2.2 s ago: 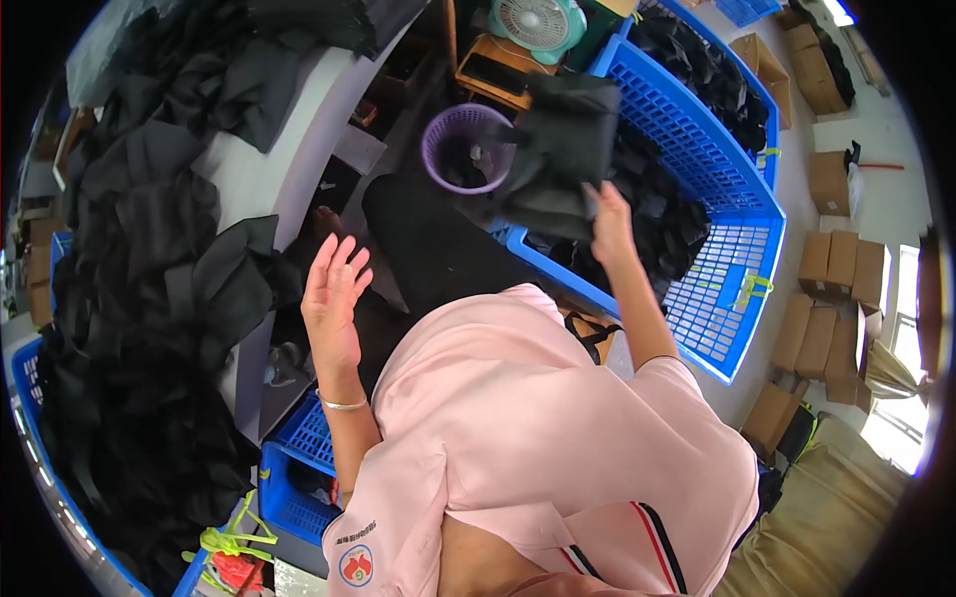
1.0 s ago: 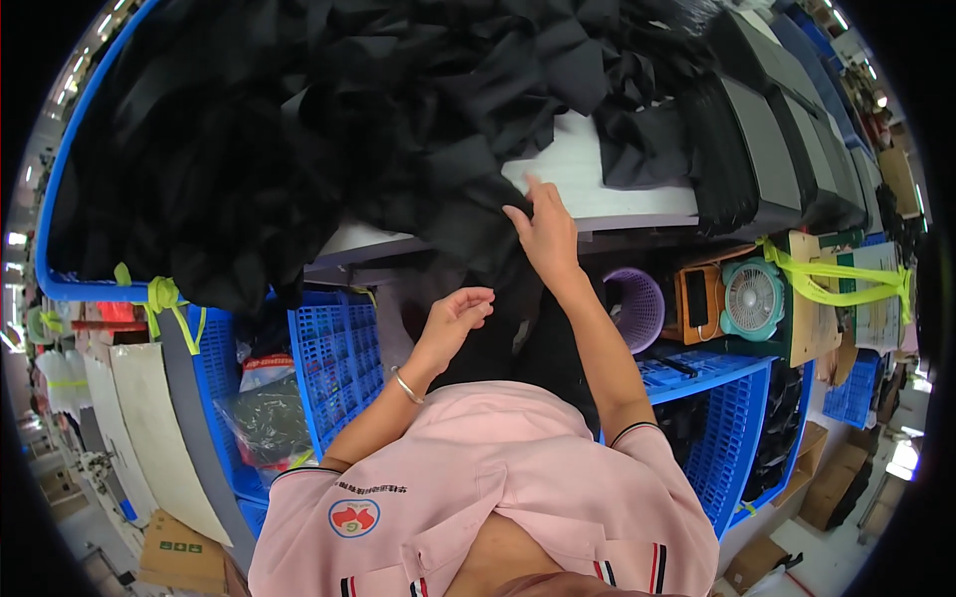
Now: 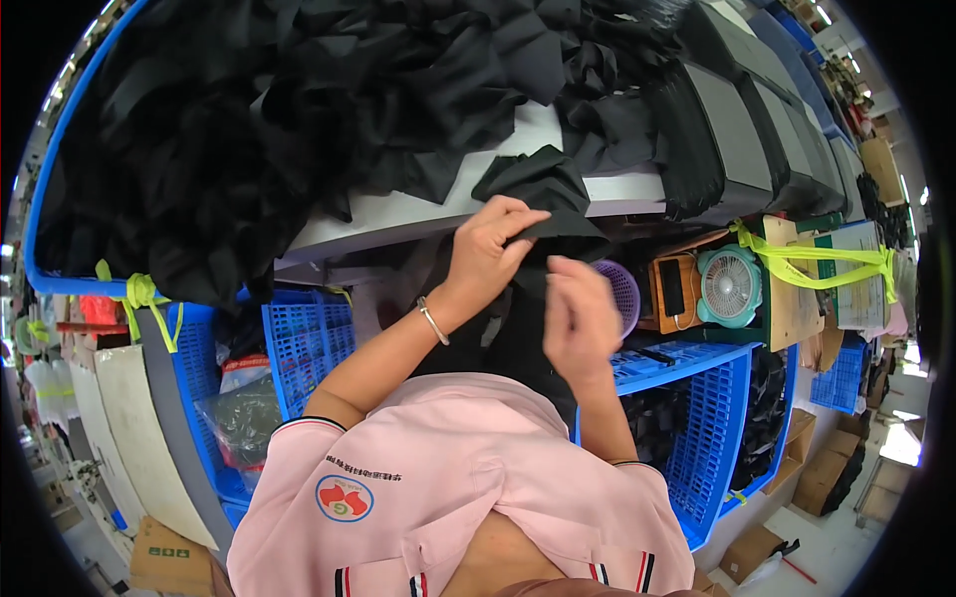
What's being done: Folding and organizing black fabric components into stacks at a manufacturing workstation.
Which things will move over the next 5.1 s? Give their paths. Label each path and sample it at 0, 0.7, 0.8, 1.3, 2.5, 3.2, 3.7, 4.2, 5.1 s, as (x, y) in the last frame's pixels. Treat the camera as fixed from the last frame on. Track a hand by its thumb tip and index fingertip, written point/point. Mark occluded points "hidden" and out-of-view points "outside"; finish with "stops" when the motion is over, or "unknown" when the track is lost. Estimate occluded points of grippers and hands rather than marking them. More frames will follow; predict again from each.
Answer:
black fabric bag: (535, 201) (565, 296) (567, 303) (604, 264) (506, 321) (465, 296) (427, 310) (477, 263) (519, 227)
left hand: (523, 241)/(543, 215) (536, 282)/(522, 250) (528, 254)/(519, 244) (578, 328)/(577, 272) (491, 229)/(503, 237) (491, 300)/(503, 287) (485, 256)/(495, 240) (498, 283)/(511, 251) (477, 234)/(498, 228)
right hand: (555, 277)/(561, 265) (572, 204)/(564, 181) (556, 217)/(557, 191) (568, 194)/(585, 173) (539, 278)/(541, 267) (485, 311)/(483, 301) (551, 287)/(534, 272) (548, 276)/(585, 231) (626, 259)/(630, 264)

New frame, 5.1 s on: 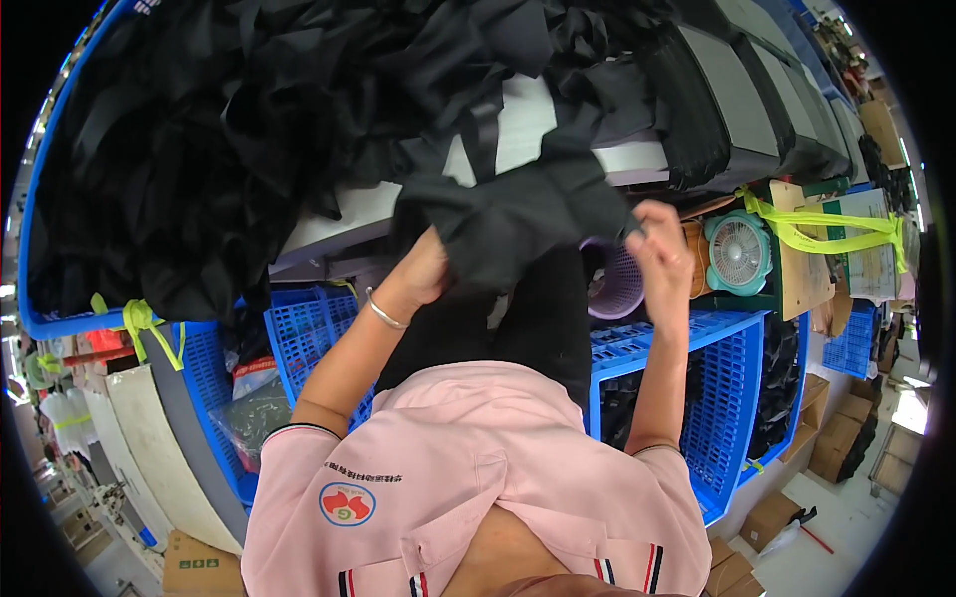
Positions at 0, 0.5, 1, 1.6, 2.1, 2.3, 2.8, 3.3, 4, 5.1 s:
black fabric bag: (515, 209) (539, 134) (589, 118) (537, 121) (532, 129) (531, 121) (524, 135) (516, 130) (528, 142) (528, 142)
dark rectangular stiffener panel: hidden hidden hidden hidden hidden hidden hidden hidden (739, 68) (566, 274)
left hand: (472, 220)/(495, 211) (486, 138)/(488, 126) (540, 166)/(544, 146) (531, 170)/(530, 159) (481, 140)/(473, 130) (510, 162)/(496, 133) (493, 165)/(480, 164) (471, 148)/(452, 156) (485, 205)/(467, 173) (542, 265)/(542, 246)
right hand: (631, 236)/(636, 241) (590, 173)/(582, 162) (580, 172)/(585, 135) (543, 166)/(544, 139) (576, 176)/(584, 150) (569, 183)/(579, 140) (555, 184)/(571, 181) (562, 162)/(574, 163) (741, 111)/(745, 111) (570, 312)/(569, 281)

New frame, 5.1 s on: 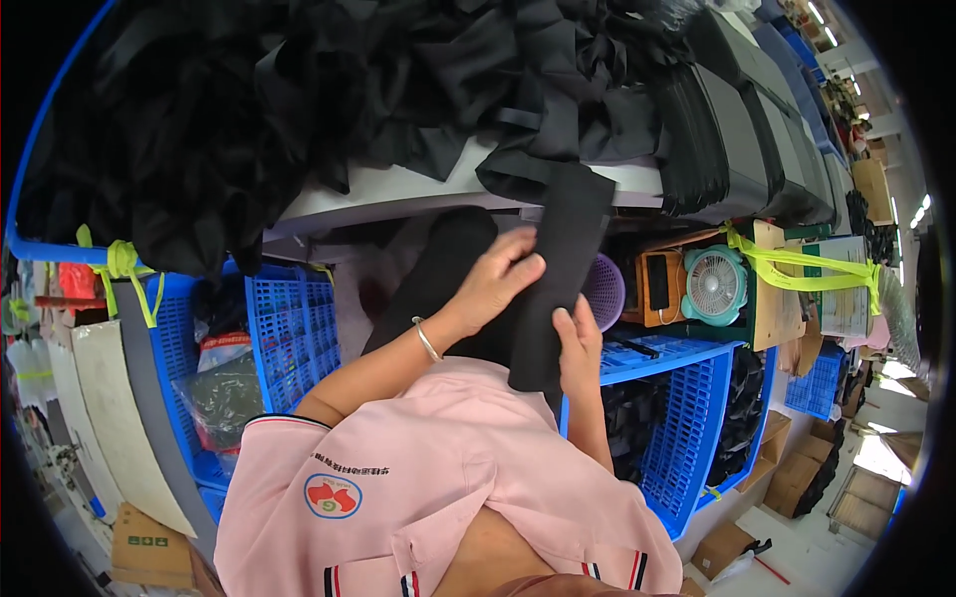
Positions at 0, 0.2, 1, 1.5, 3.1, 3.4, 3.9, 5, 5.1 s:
black fabric bag: (535, 149) (535, 149) (575, 185) (586, 205) (554, 179) (560, 199) (553, 184) (552, 266) (581, 296)
left hand: (541, 263)/(540, 247) (505, 206)/(501, 189) (555, 304)/(583, 295) (533, 305)/(549, 249) (481, 243)/(491, 212) (490, 249)/(506, 239) (495, 265)/(502, 270) (530, 275)/(538, 270) (544, 298)/(550, 290)
right hand: (559, 313)/(559, 285) (572, 319)/(568, 293) (563, 284)/(567, 259) (595, 228)/(579, 213) (531, 236)/(545, 213) (517, 236)/(522, 224) (487, 229)/(502, 209) (566, 334)/(585, 314) (578, 359)/(591, 346)

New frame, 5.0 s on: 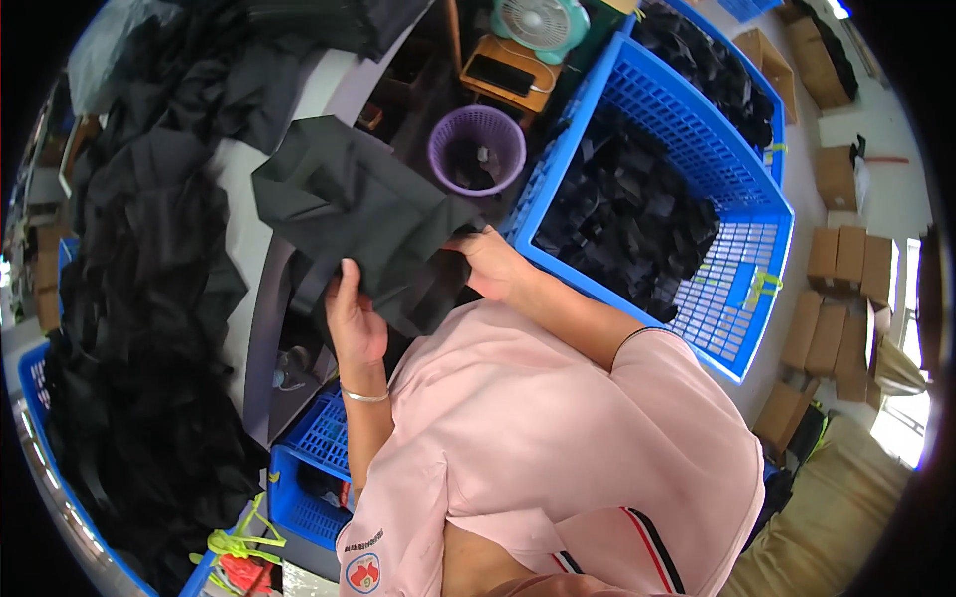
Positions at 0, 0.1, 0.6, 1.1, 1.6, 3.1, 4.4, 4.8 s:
black fabric bag: (366, 216) (422, 193) hidden hidden hidden hidden hidden hidden
black fabric bag: (254, 97) (254, 97) (254, 97) (254, 97) (264, 177) (352, 250) (314, 207) (267, 283)
left hand: (339, 264)/(349, 243) (370, 257)/(379, 236) (366, 292)/(374, 278) (353, 289)/(364, 275) (241, 221)/(233, 210) (280, 248)/(286, 239) (258, 249)/(263, 233) (196, 290)/(195, 278)
right hand: (435, 240)/(431, 205) (492, 225)/(488, 203) (614, 250)/(629, 246) (270, 109)/(272, 97) (280, 156)/(277, 148) (282, 247)/(274, 217) (288, 227)/(280, 217) (355, 283)/(343, 268)

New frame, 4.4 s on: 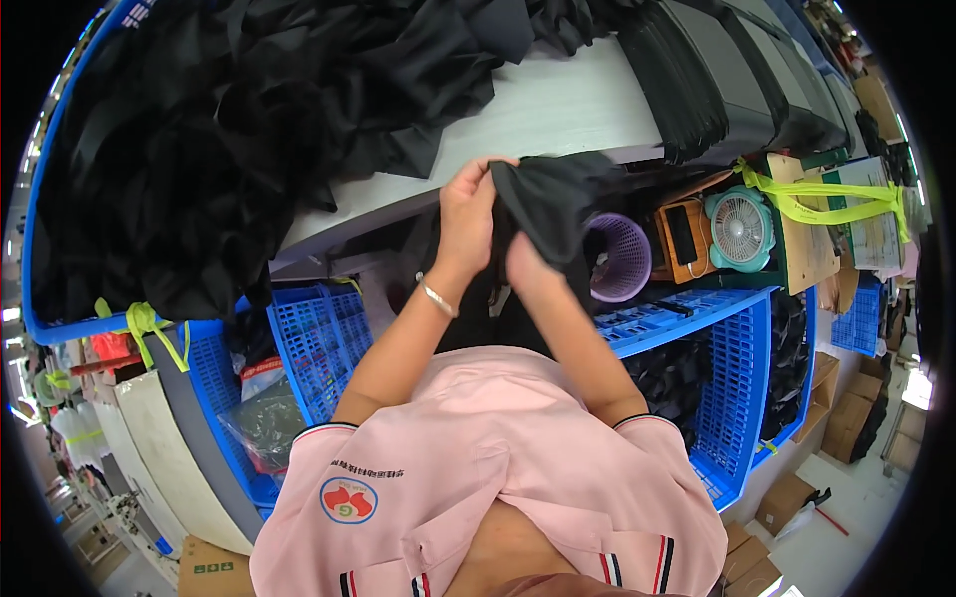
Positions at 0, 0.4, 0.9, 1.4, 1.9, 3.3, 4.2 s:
black fabric bag: (556, 201) (469, 200) (488, 279) (541, 305) (496, 269) (486, 265) (545, 106)
left hand: (502, 177)/(519, 174) (419, 133)/(428, 124) (482, 203)/(481, 202) (512, 289)/(537, 277) (494, 261)/(516, 248) (475, 265)/(495, 247) (487, 168)/(486, 153)
right hand: (525, 188)/(524, 173) (534, 284)/(522, 258) (523, 253)/(500, 242) (450, 251)/(455, 261) (425, 288)/(426, 297) (541, 220)/(554, 190) (616, 136)/(621, 125)

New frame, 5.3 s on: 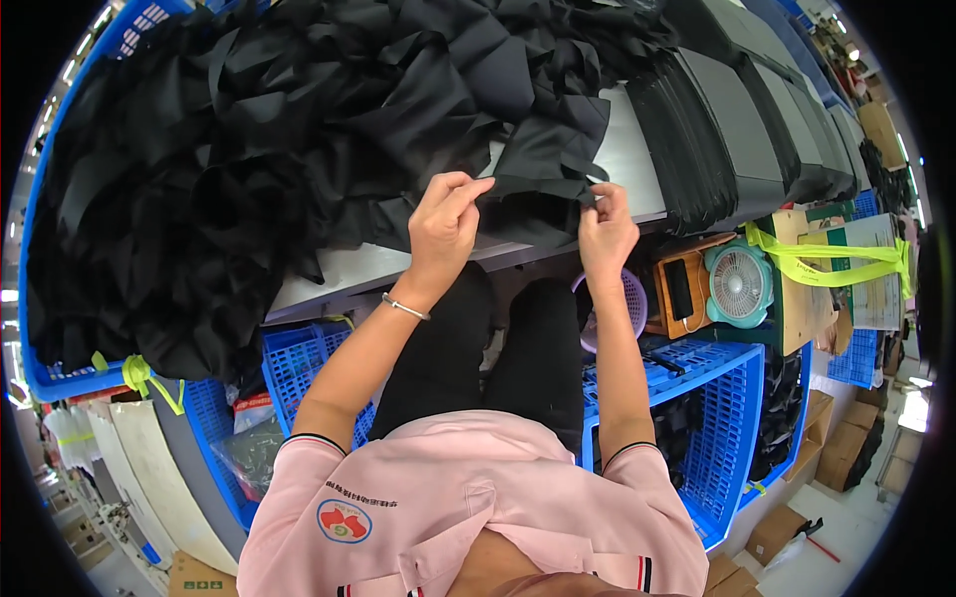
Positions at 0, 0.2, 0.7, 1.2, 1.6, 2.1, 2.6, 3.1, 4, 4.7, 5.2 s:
black fabric bag: (541, 176) (543, 177) (550, 185) (550, 185) (550, 185) (550, 185) (550, 185) (560, 152) (554, 211) (566, 247) (552, 254)
dark rectangular stiffener panel: (736, 127) (736, 127) (736, 127) (729, 111) (769, 97) (478, 332) (499, 330) (556, 286) hidden hidden hidden
left hand: (473, 199)/(486, 176) (475, 191)/(481, 159) (507, 230)/(495, 169) (498, 396)/(533, 357) outside (455, 357)/(508, 305) (508, 335)/(527, 321) (503, 215)/(517, 195) (521, 336)/(547, 307) (506, 332)/(528, 290) (511, 350)/(536, 305)
right hand: (587, 205)/(596, 194) (562, 226)/(570, 207) (620, 219)/(643, 180) (724, 135)/(733, 129) (765, 174)/(768, 173) (495, 412)/(497, 405) (514, 394)/(534, 356) (566, 343)/(580, 311) (553, 285)/(557, 263) (581, 287)/(557, 269) (573, 307)/(541, 288)

